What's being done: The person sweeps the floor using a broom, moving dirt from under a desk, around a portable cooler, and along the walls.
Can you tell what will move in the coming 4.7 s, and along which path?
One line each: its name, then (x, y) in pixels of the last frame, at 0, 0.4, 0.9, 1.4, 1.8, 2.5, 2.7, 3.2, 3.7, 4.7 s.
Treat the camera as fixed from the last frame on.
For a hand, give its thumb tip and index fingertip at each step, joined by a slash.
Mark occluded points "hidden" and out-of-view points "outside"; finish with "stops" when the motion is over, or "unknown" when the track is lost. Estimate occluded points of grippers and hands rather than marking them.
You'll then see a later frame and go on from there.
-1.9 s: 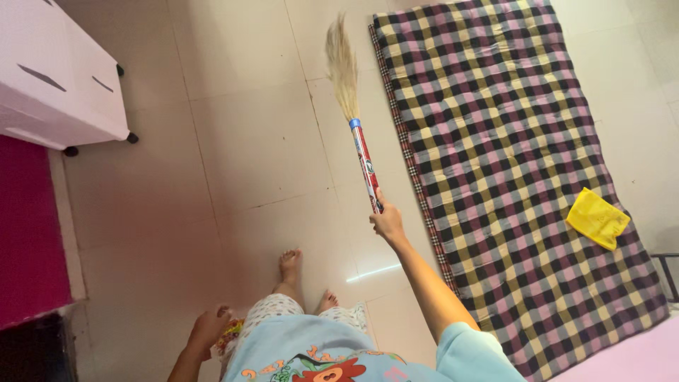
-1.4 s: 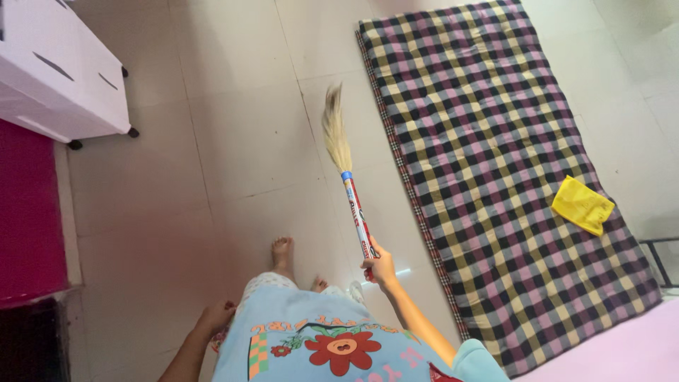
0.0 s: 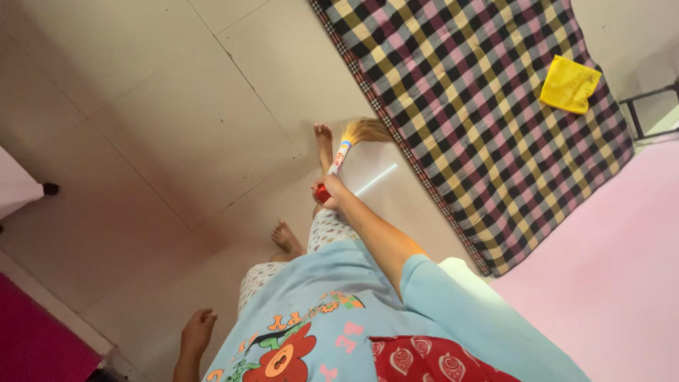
grass broom with red and blue handle: (346, 145) (290, 48) outside outside outside (408, 240) (402, 175) (336, 3) outside (387, 237)
left hand: (218, 307)/(214, 304) (254, 232)/(250, 233) (274, 180)/(268, 183) (307, 206)/(300, 211) (330, 217)/(321, 221) (446, 231)/(439, 231) (456, 239)/(447, 243) (430, 184)/(420, 188) (449, 199)/(438, 206) (482, 230)/(473, 235)
right hand: (313, 182)/(314, 183) (270, 117)/(283, 109) (232, 34)/(241, 22) outside outside (418, 174)/(405, 180) (415, 131)/(413, 126) outside outside (434, 163)/(413, 174)

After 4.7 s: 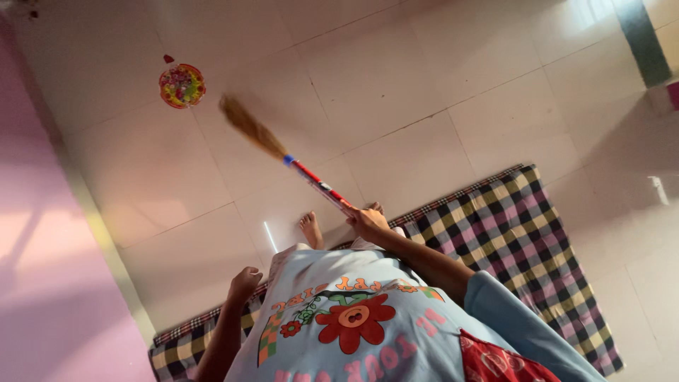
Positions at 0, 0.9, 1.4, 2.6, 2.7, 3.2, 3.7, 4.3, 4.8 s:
grass broom with red and blue handle: (289, 161) (416, 138) (527, 123) (254, 152) (262, 138) (419, 96) (354, 39) (294, 89) (465, 59)
left hand: (265, 270)/(258, 266) (301, 240)/(293, 235) (320, 229)/(313, 222) (223, 207)/(217, 209) (222, 198)/(217, 198) (240, 152)/(236, 149) (250, 169)/(246, 166) (259, 150)/(255, 148) (317, 70)/(313, 69)
right hand: (347, 219)/(341, 199) (431, 188)/(433, 183) (526, 166)/(533, 163) (295, 162)/(294, 157) (307, 164)/(305, 160) (419, 142)/(428, 136) (352, 134)/(359, 115) (329, 119)/(322, 115) (455, 107)/(461, 104)

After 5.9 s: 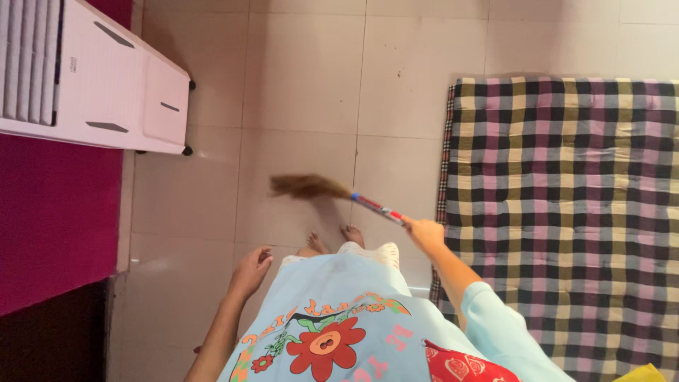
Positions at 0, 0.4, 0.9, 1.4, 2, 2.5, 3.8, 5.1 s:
grass broom with red and blue handle: (354, 197) (381, 108) (251, 91) (211, 145) (344, 7) outside outside outside
left hand: (269, 260)/(267, 252) (242, 290)/(240, 287) (202, 217)/(195, 210) (173, 198)/(174, 196) (181, 114)/(183, 116) (190, 57)/(190, 60) outside outside
right hand: (406, 231)/(403, 219) (406, 148)/(412, 137) (291, 163)/(300, 161) (259, 153)/(259, 149) (351, 47)/(354, 54) (246, 25)/(250, 18) outside outside

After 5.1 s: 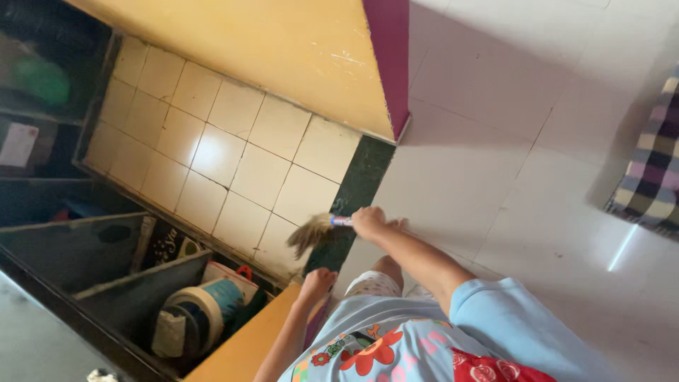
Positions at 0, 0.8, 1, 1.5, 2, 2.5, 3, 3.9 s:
grass broom with red and blue handle: (332, 221) (409, 228) (421, 247) (423, 223) (370, 237) (338, 188) (294, 252) (388, 170)
left hand: (340, 273)/(331, 278) (357, 205)/(350, 211) (350, 238)/(347, 240) (298, 231)/(298, 230) (279, 179)/(282, 177) (293, 163)/(296, 160) (295, 170)/(302, 168) (359, 138)/(364, 134)
right hand: (361, 224)/(362, 224) (449, 315)/(454, 296) (467, 311)/(469, 298) (405, 290)/(423, 282) (376, 291)/(385, 292) (284, 241)/(293, 250) (215, 260)/(236, 272) (330, 174)/(346, 178)

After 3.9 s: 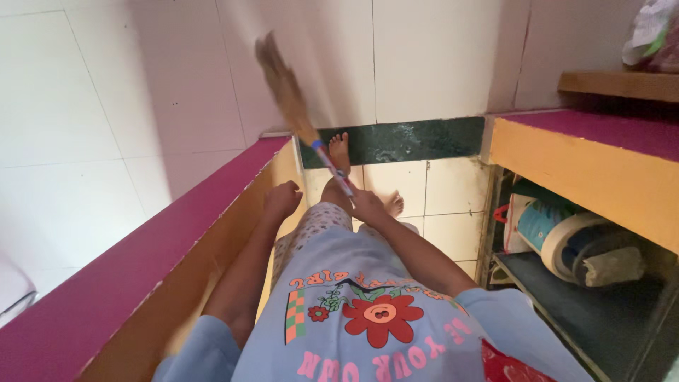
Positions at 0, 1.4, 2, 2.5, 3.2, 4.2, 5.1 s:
grass broom with red and blue handle: (317, 145) outside outside outside outside (228, 45) outside
left hand: (300, 194)/(295, 189) outside outside outside outside (293, 175)/(291, 173) (351, 164)/(343, 161)
right hand: (351, 203)/(347, 183) outside outside outside outside (305, 90)/(296, 65) (496, 37)/outside

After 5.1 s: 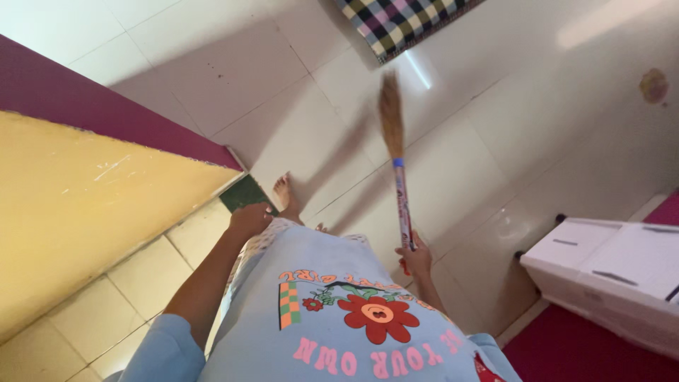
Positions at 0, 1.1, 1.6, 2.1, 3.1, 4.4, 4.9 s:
grass broom with red and blue handle: (398, 163) (290, 73) (402, 124) (251, 24) (267, 3) outside outside
left hand: (270, 219)/(268, 212) (226, 133)/(223, 132) (235, 117)/(234, 116) (228, 118)/(228, 119) (201, 88)/(198, 93) (134, 29)/(141, 37) (102, 68)/(105, 77)
right hand: (398, 250)/(413, 231) (329, 168)/(332, 138) (385, 141)/(385, 143) (289, 100)/(291, 74) (268, 52)/(273, 50) outside outside

